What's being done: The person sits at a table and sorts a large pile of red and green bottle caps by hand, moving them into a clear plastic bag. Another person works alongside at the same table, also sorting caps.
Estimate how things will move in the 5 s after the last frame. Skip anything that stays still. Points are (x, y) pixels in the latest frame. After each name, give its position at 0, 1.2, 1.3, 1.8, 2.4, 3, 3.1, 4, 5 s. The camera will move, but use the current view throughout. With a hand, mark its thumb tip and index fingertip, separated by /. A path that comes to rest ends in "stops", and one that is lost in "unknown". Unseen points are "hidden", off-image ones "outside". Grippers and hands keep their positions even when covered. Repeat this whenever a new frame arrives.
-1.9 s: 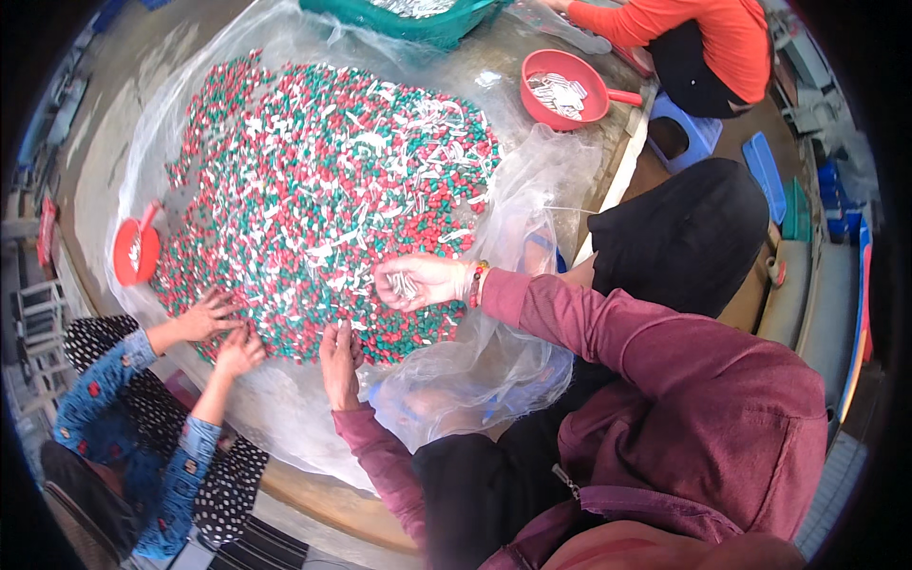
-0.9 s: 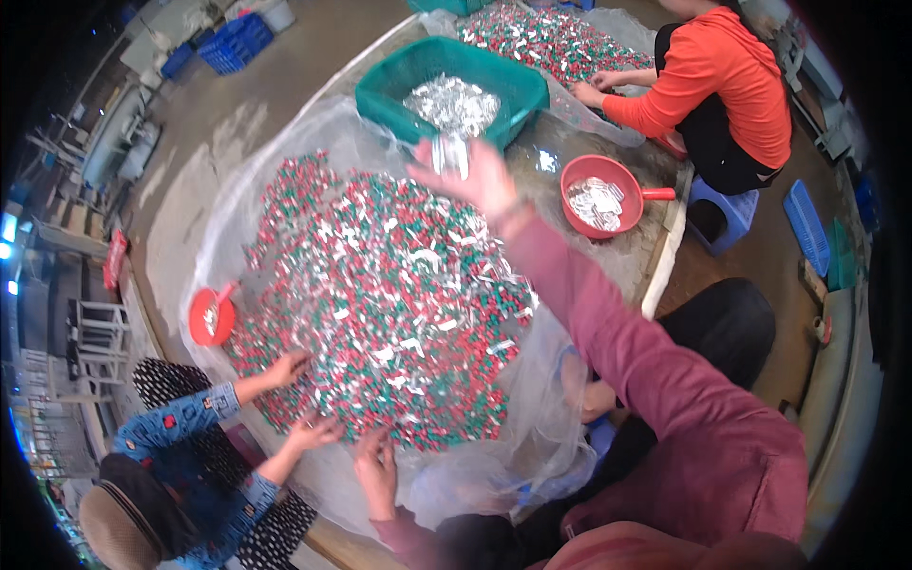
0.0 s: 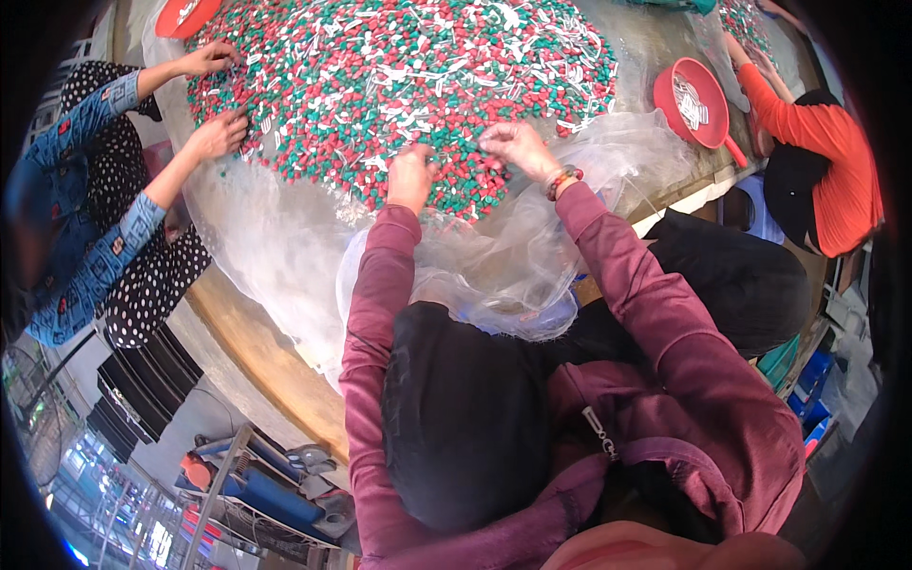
handful of white plastic strips: hidden (485, 136) (485, 136) hidden hidden hidden hidden hidden (458, 119)
left hand: (431, 166)/(430, 154) (428, 156)/(419, 158) (422, 154)/(413, 158) (393, 138)/(393, 139) (446, 187)/(452, 176) (400, 170)/(400, 171) (382, 166)/(394, 171) (411, 200)/(403, 189) (368, 176)/(369, 175)
right hand: (486, 146)/(483, 144) (482, 123)/(478, 138) (484, 119)/(477, 138) (453, 217)/(430, 214) (492, 131)/(478, 107) (483, 178)/(478, 166) (481, 179)/(476, 168) (445, 176)/(444, 165) (443, 99)/(439, 117)

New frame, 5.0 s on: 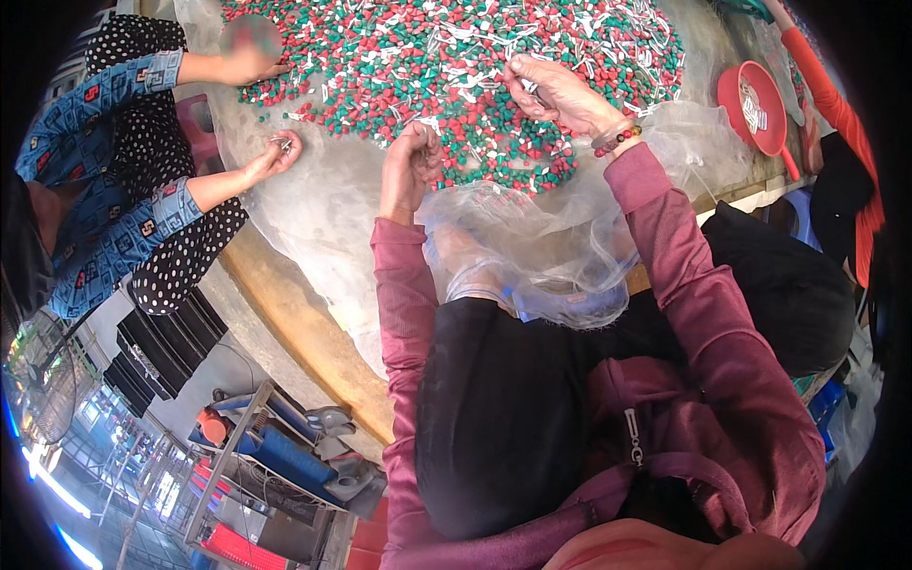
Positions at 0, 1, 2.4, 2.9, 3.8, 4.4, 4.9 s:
handful of white plastic strips: (532, 88) (525, 105) hidden hidden (541, 113) (544, 120) (545, 125)
left hand: (428, 138)/(428, 136) (411, 162)/(421, 165) (453, 198)/(447, 184) (450, 171)/(436, 169) (471, 142)/(474, 145) (470, 160)/(455, 152) (464, 162)/(462, 152)
right hand: (517, 66)/(511, 83) (506, 81)/(516, 105) (499, 152)/(489, 140) (540, 129)/(530, 116) (527, 91)/(523, 110) (487, 102)/(490, 93) (522, 94)/(524, 112)

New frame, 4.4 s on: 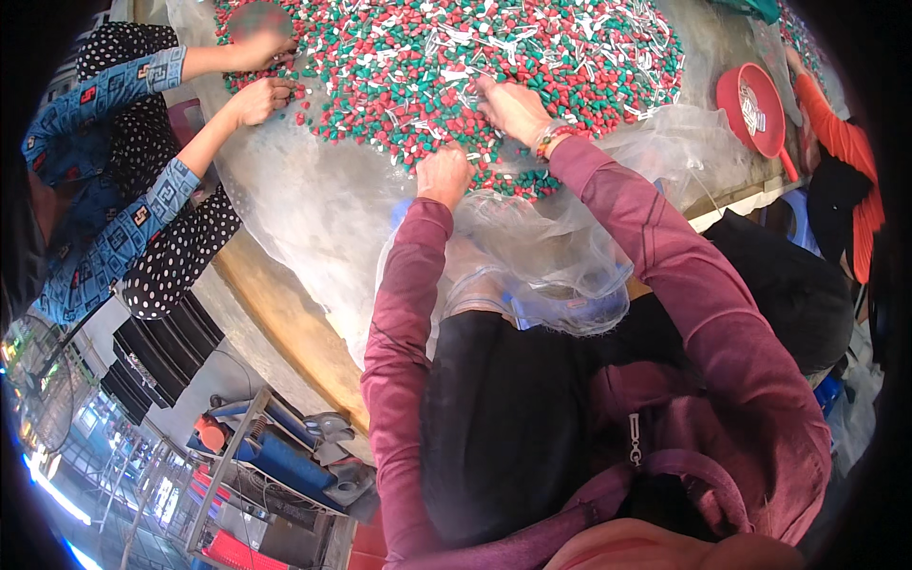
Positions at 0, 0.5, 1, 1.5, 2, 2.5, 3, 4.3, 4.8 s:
small bunch of white plastic strips: hidden hidden (403, 161) hidden hidden hidden hidden hidden (383, 174)
left hand: (467, 164)/(453, 156) (462, 166)/(460, 156) (395, 150)/(410, 150) (454, 136)/(438, 135) (421, 133)/(421, 121) (443, 143)/(432, 143) (423, 130)/(422, 129) (425, 135)/(414, 133) (374, 141)/(391, 140)
right hand: (485, 105)/(488, 96) (521, 96)/(523, 114) (523, 109)/(523, 129) (488, 135)/(489, 127) (493, 133)/(494, 124) (497, 135)/(499, 131) (529, 86)/(519, 104) (520, 84)/(525, 110) (465, 140)/(462, 138)

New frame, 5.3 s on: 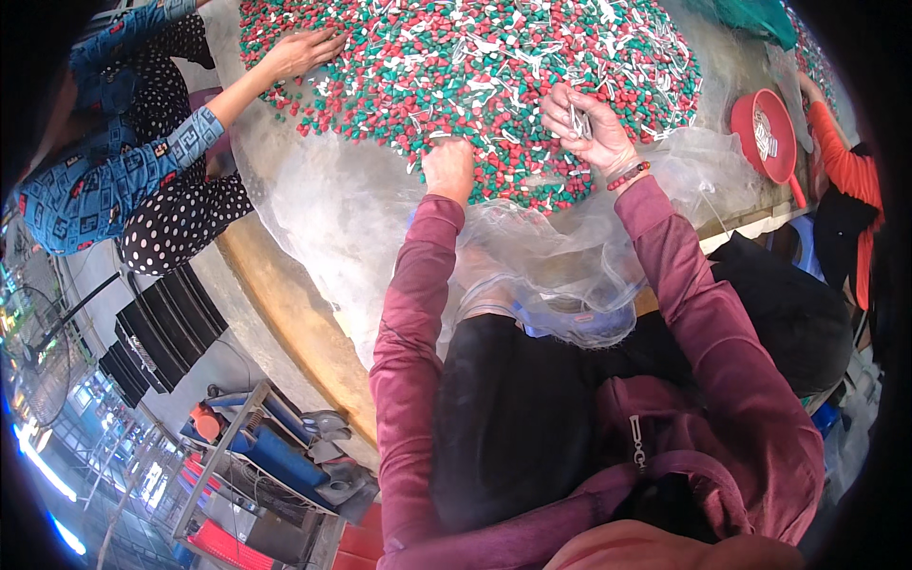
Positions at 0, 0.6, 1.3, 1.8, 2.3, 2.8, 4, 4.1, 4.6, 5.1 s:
handful of white plastic strips: (579, 123) (585, 127) (593, 133) hidden hidden hidden hidden hidden hidden (602, 117)
small bunch of white plastic strips: hidden hidden hidden hidden hidden (422, 154) (448, 170) (443, 167) hidden hidden
left hand: (456, 158)/(459, 158) (442, 146)/(431, 142) (466, 146)/(462, 139) (476, 153)/(491, 124) (474, 157)/(464, 149) (413, 141)/(420, 146) (458, 147)/(464, 148) (444, 146)/(452, 146) (494, 166)/(484, 162) (485, 126)/(489, 142)
right hand: (574, 93)/(571, 107) (512, 136)/(509, 121) (586, 101)/(585, 119) (527, 123)/(544, 134) (502, 129)/(513, 133) (507, 136)/(508, 134) (507, 125)/(505, 126) (516, 140)/(516, 137) (511, 142)/(512, 139) (592, 80)/(592, 110)

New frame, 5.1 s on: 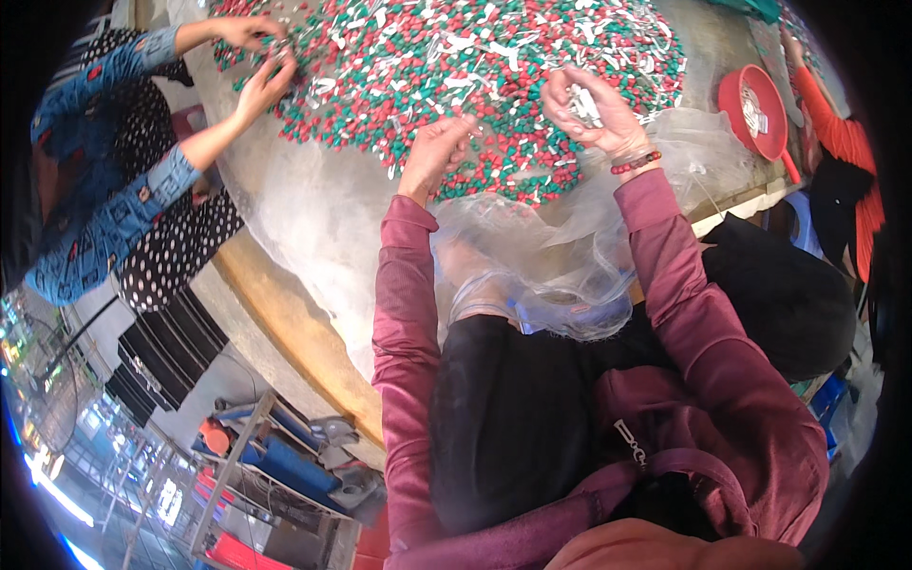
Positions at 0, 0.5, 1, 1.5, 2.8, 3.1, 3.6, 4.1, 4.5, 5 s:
handful of white plastic strips: (583, 105) (542, 123) (521, 104) hidden hidden hidden hidden hidden hidden hidden
left hand: (465, 124)/(471, 139) (461, 131)/(451, 125) (541, 92)/(551, 65) (377, 135)/(371, 120) (436, 150)/(421, 138) (413, 164)/(412, 156) (428, 160)/(422, 156) (451, 158)/(437, 151) (406, 133)/(413, 136) (371, 133)/(389, 123)
right hand: (570, 68)/(571, 100) (550, 92)/(515, 83) (531, 77)/(512, 75) unknown

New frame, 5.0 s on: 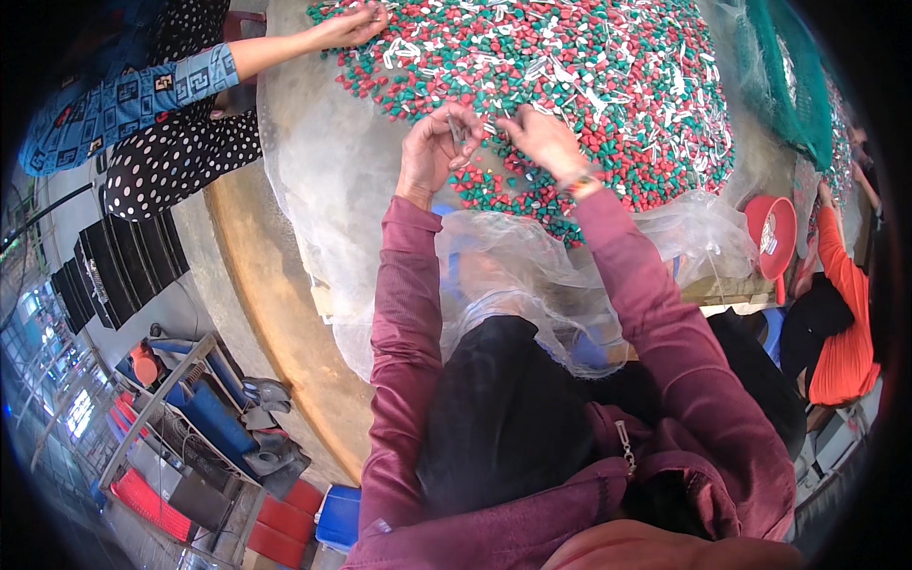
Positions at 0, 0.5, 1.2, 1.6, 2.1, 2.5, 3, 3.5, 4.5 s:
left hand: (448, 121)/(470, 119) (496, 164)/(488, 152) (487, 157)/(485, 157) (462, 118)/(466, 123) (487, 138)/(472, 137) (493, 162)/(486, 157) (540, 141)/(544, 136) (491, 152)/(487, 138) (513, 146)/(510, 148)
right hand: (513, 125)/(524, 123) (615, 130)/(606, 146) (583, 162)/(583, 145) (587, 140)/(585, 145) (597, 128)/(599, 138) (557, 162)/(564, 158) (649, 129)/(639, 152) (556, 151)/(568, 145) (614, 157)/(599, 165)

